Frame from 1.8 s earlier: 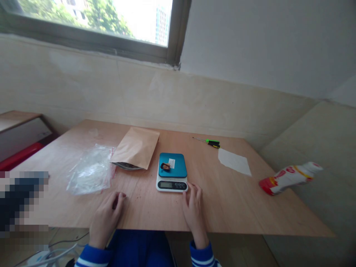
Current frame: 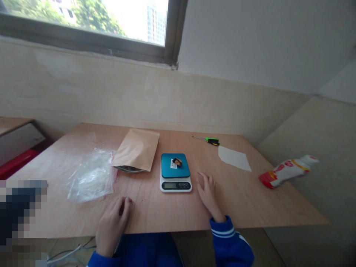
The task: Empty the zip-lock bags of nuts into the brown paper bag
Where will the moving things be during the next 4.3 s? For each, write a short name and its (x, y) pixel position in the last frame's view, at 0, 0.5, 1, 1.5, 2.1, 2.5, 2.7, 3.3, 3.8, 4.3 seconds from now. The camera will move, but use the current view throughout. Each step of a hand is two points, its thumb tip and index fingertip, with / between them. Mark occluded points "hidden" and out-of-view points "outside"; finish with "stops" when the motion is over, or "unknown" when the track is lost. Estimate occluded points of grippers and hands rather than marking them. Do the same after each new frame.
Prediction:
small brown dried peel or shell piece: (177, 162) (177, 161) (181, 160) (181, 161) (203, 173) (191, 160) (184, 159) (176, 163) stops
right hand: (197, 179)/(197, 173) (178, 164)/(179, 159) (181, 164)/(184, 156) (180, 165)/(182, 159) (201, 174)/(203, 171) (188, 160)/(189, 159) (182, 160)/(181, 156) (191, 168)/(189, 160) (200, 175)/(196, 170) (178, 166)/(176, 161)

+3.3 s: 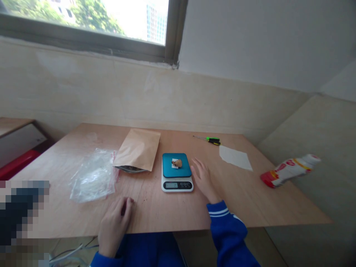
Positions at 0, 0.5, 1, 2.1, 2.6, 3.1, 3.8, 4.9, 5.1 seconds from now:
small brown dried peel or shell piece: (177, 163) (177, 163) (179, 163) (208, 177) stops
right hand: (193, 167)/(191, 160) (201, 175)/(198, 170) (180, 166)/(177, 161) (210, 186)/(207, 184) (208, 187)/(203, 186) (207, 187)/(201, 185) (195, 189)/(190, 183) stops

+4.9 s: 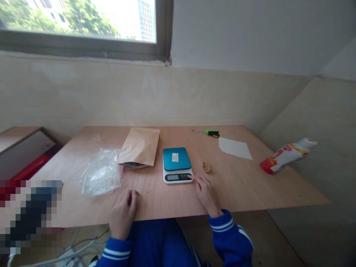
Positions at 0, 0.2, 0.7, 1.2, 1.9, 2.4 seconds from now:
small brown dried peel or shell piece: (207, 168) (207, 168) (207, 168) (206, 167) (182, 156) (182, 156)
left hand: (134, 196)/(136, 197) (134, 197)/(136, 197) (135, 196)/(136, 197) (135, 197)/(137, 196) (136, 196)/(138, 198) (140, 171)/(139, 171)
right hand: (198, 182)/(189, 175) (198, 181)/(190, 176) (204, 178)/(202, 169) (205, 170)/(204, 165) (187, 160)/(187, 152) (218, 182)/(214, 179)

